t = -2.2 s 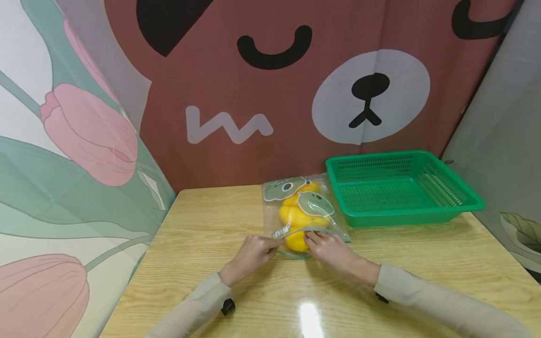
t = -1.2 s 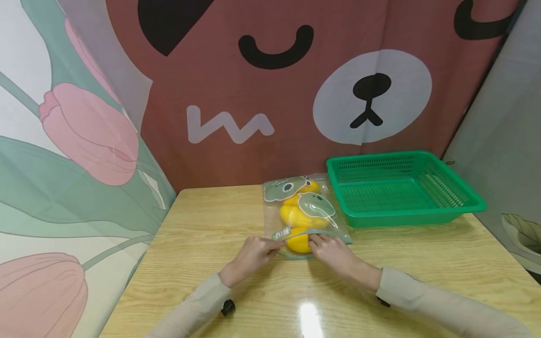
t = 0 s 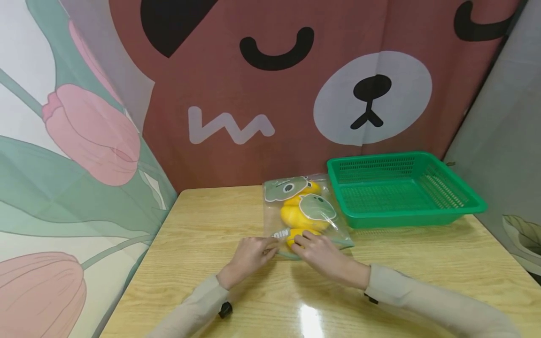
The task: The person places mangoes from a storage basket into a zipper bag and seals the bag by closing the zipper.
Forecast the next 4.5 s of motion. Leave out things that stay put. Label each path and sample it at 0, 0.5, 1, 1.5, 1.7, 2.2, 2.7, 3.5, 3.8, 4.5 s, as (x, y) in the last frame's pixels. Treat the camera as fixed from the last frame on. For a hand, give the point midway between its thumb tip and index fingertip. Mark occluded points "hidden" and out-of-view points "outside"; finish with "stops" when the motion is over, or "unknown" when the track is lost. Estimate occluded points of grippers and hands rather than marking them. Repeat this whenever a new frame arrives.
left hand: (281, 247) (276, 242) (275, 247) (275, 249) (272, 247) (268, 244) stops
right hand: (300, 249) (294, 245) (288, 244) (287, 245) (286, 244) (286, 245) (283, 247) (271, 253) (273, 251) (280, 250)

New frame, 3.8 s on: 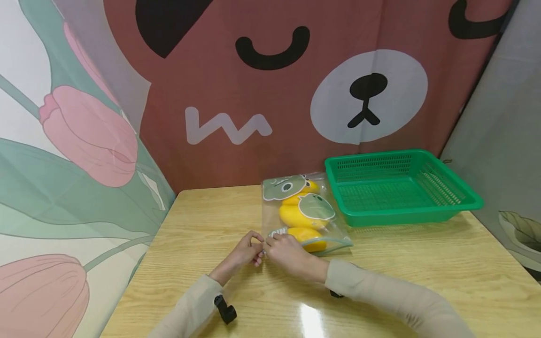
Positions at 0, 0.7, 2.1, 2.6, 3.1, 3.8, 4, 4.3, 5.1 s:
right hand: (271, 250) (279, 250) (301, 246) (306, 245) (312, 245) (326, 245) (329, 244) (333, 244) (342, 241)

